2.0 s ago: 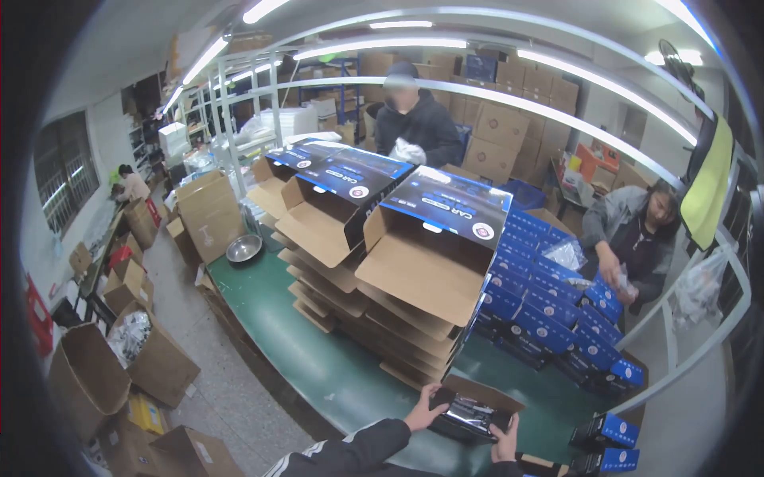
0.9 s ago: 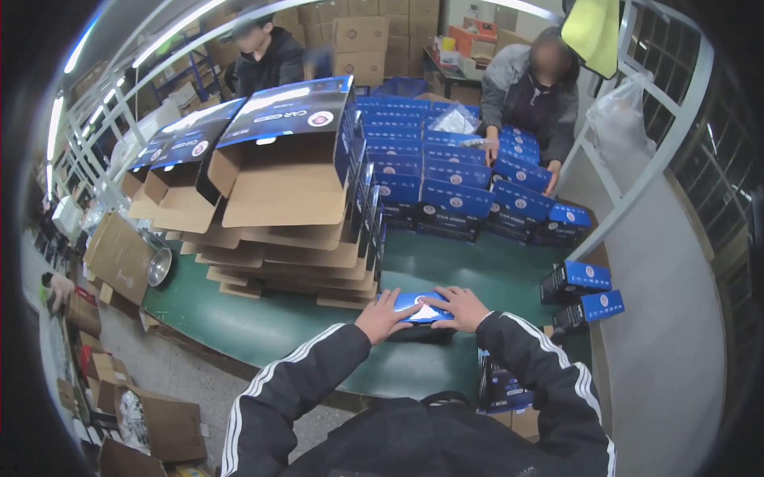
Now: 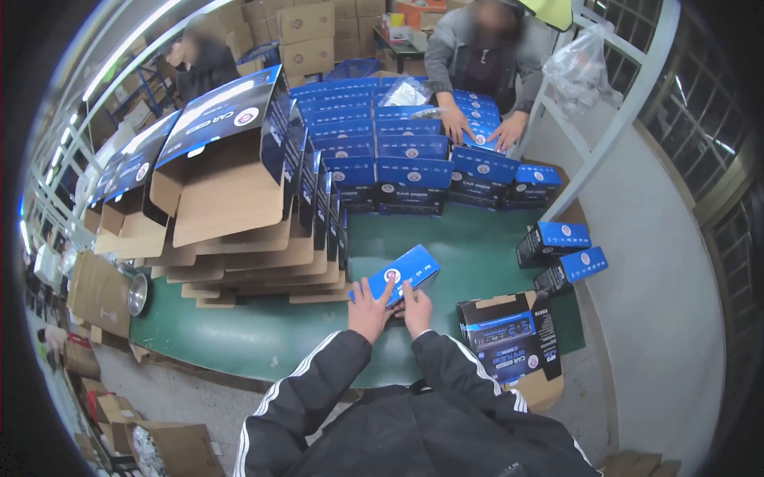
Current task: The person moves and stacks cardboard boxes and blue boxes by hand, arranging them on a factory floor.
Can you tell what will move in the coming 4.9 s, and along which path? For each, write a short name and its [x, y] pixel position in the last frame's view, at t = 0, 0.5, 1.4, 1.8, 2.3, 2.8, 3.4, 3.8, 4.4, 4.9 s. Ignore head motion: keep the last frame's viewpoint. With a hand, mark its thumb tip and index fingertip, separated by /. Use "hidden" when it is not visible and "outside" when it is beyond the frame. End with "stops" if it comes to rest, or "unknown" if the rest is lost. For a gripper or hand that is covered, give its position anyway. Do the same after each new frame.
blue car player box: [396, 279] [397, 280] [616, 315] [592, 285] [588, 286] [571, 278] stops
blue car player box: [481, 181] [481, 181] [481, 181] [481, 181] [481, 181] [481, 181] [477, 175] [458, 254] [403, 306] [394, 276]
plastic bag with remote and manual: hidden hidden hidden hidden hidden hidden hidden [440, 103] [433, 106] [398, 71]
left hand: [394, 309]/[392, 278] [392, 310]/[392, 277] [580, 337]/[596, 315] [527, 320]/[513, 299] [564, 230]/[544, 222] [550, 230]/[532, 219] [423, 282]/[424, 285] [442, 291]/[407, 268] [357, 311]/[351, 301] [359, 283]/[330, 273]
right hand: [406, 283]/[404, 301] [410, 289]/[404, 300] [615, 321]/[606, 312] [600, 289]/[594, 296] [591, 292]/[588, 306] [573, 286]/[576, 297] [494, 177]/[502, 162] [433, 230]/[441, 247] [425, 121]/[427, 120] [395, 98]/[389, 91]

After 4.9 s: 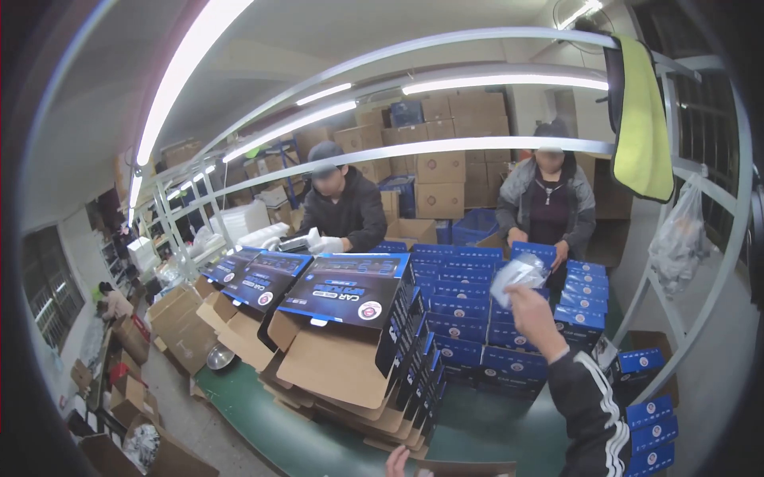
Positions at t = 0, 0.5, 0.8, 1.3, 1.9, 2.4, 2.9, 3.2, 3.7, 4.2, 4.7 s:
blue car player box: [463, 470] outside outside outside outside outside outside outside outside outside [454, 465]
plastic bag with remote and manual: [518, 279] outside outside outside outside outside outside outside hidden hidden hidden
left hand: [432, 466]/[411, 448] [404, 466]/[411, 462] outside/[443, 476] outside outside outside/[416, 460] [414, 476]/[416, 460] [400, 468]/[418, 460] outside/[426, 476] outside outside/[453, 461]
right hand: [512, 301]/[508, 292] outside outside outside outside [479, 472]/[483, 476] [475, 474]/[475, 475] [498, 474]/[493, 470] outside outside/[461, 475] [448, 476]/outside

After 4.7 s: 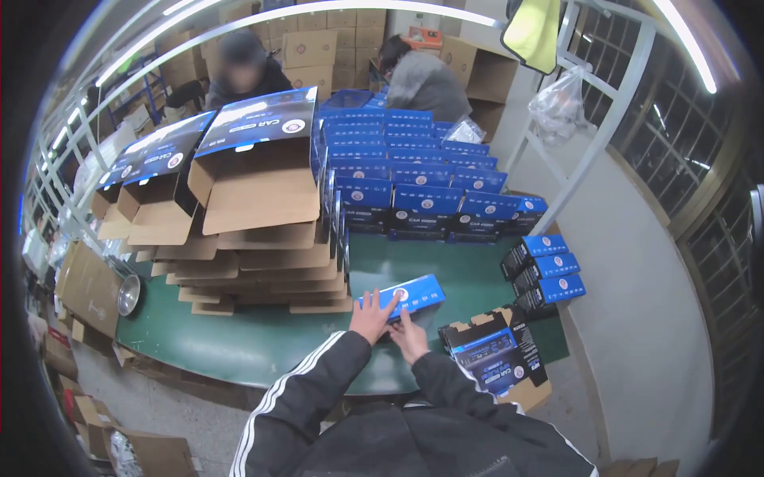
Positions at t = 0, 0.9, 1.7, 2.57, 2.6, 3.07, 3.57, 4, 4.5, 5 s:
blue car player box: [402, 299] [399, 289] [571, 318] [565, 323] stops
left hand: [391, 325]/[400, 294] [384, 320]/[390, 289] [567, 338]/[581, 317] [560, 265]/[553, 252] [553, 266]/[546, 254] [553, 269]/[551, 273] [565, 265]/[562, 267] [601, 249]/[596, 247] [513, 367]/[499, 378] [511, 369]/[500, 373]
right hand: [402, 311]/[398, 321] [405, 307]/[406, 307] [581, 329]/[578, 324] [597, 273]/[593, 275] [597, 269]/[593, 272] [563, 251]/[560, 256] [563, 269]/[558, 267] [562, 267]/[559, 264] [610, 278]/[602, 272] [585, 343]/[579, 339]

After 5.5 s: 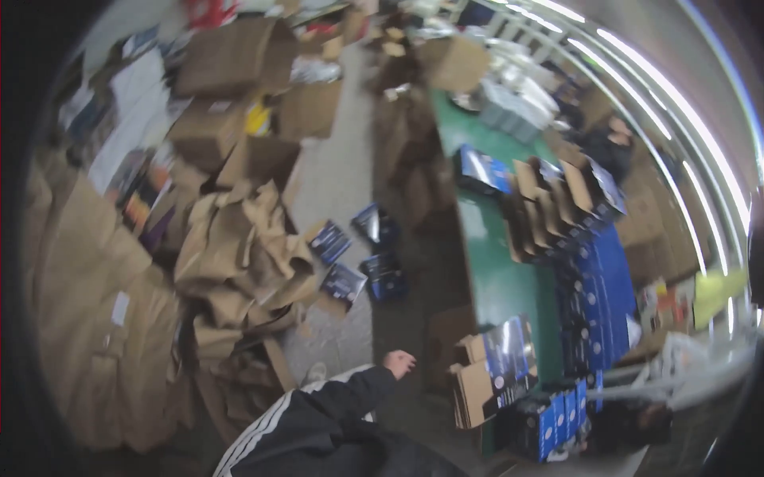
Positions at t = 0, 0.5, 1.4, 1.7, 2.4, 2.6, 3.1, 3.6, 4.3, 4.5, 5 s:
open blue car player box: [340, 287] [340, 287] [348, 261] [380, 184] [554, 125] [554, 138] [529, 104] stops
open blue car player box: [383, 277] [383, 277] [394, 265] [407, 273] [460, 201] [484, 189] [535, 138] [574, 147] [563, 169] stops
open blue car player box: [483, 172] [483, 172] [483, 172] [483, 172] [483, 172] [483, 172] [483, 172] [476, 169] [476, 167] [465, 164] [501, 119]
left hand: [406, 355]/[413, 359] [336, 338]/[339, 341] [343, 264]/[335, 271] [368, 191]/[364, 194] [547, 123]/[547, 125] [553, 138]/[550, 140] [522, 117]/[524, 121] [461, 136]/[446, 133] [451, 141]/[436, 148] [451, 145]/[443, 151] [449, 121]/[452, 130]
right hand: [419, 402]/[419, 402] [386, 321]/[385, 326] [396, 278]/[392, 283] [406, 275]/[408, 281] [471, 202]/[466, 213] [495, 186]/[491, 194] [555, 113]/[559, 111] [555, 138]/[556, 125] [478, 154]/[488, 163] [457, 145]/[470, 154] [514, 100]/[510, 103]

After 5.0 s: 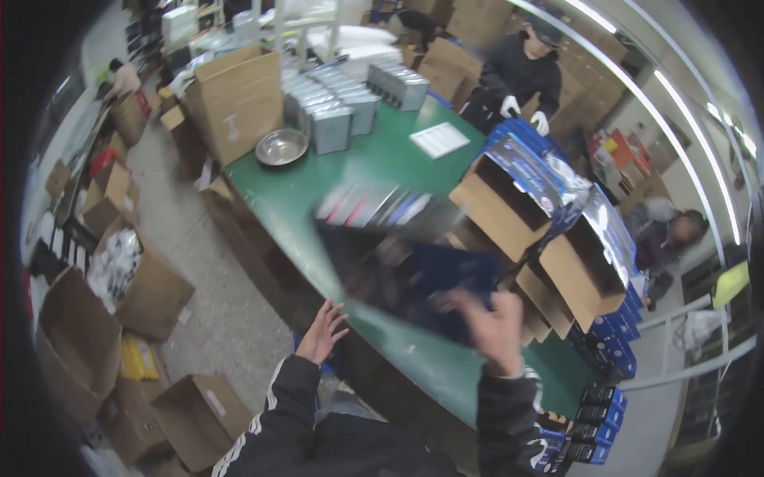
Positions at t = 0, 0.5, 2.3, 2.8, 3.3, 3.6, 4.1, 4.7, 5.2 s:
open blue car player box: [406, 262] [539, 175] hidden hidden hidden hidden hidden hidden hidden
open blue car player box: [319, 355] [319, 355] hidden hidden [589, 346] [527, 363] stops
open blue car player box: [299, 410] [299, 410] hidden [218, 283] [259, 279] [295, 312] [378, 366] [320, 298] [337, 252]
left hand: [320, 321]/[330, 305] [310, 396]/[317, 397] unknown
right hand: [443, 294]/[437, 305] [532, 201]/[522, 173] unknown

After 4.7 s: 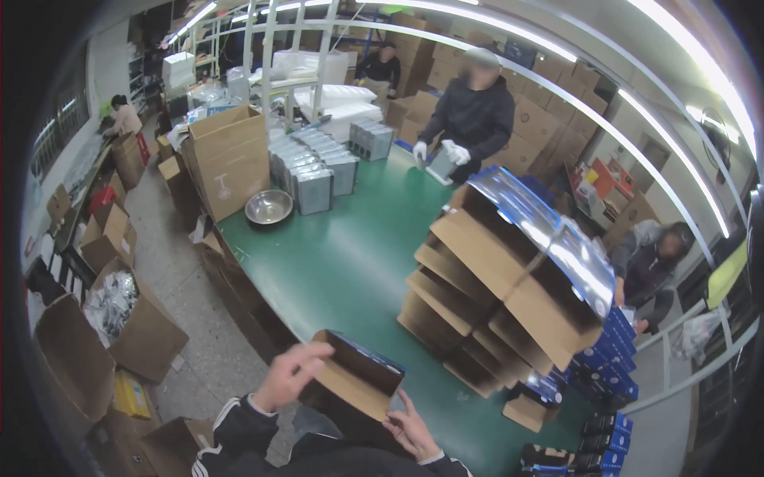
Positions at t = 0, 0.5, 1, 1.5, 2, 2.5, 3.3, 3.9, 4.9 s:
open blue car player box: [358, 373] [338, 296] [341, 293] [399, 392] [628, 435] [548, 389] [555, 389] [561, 379] [509, 343]
left hand: [321, 362]/[330, 354] [316, 308]/[308, 275] [314, 297]/[313, 270] [362, 370]/[379, 348] [366, 396]/[372, 394] [397, 435]/[392, 431] [399, 424]/[395, 422] [402, 409]/[401, 407] [438, 406]/[436, 406]
right hand: [386, 413]/[399, 396] [373, 325]/[369, 326] [364, 313]/[372, 317] [411, 454]/[419, 438] outside/[595, 474] [561, 420]/[559, 419] [579, 408]/[575, 401] [579, 372]/[559, 373] [538, 342]/[524, 342]

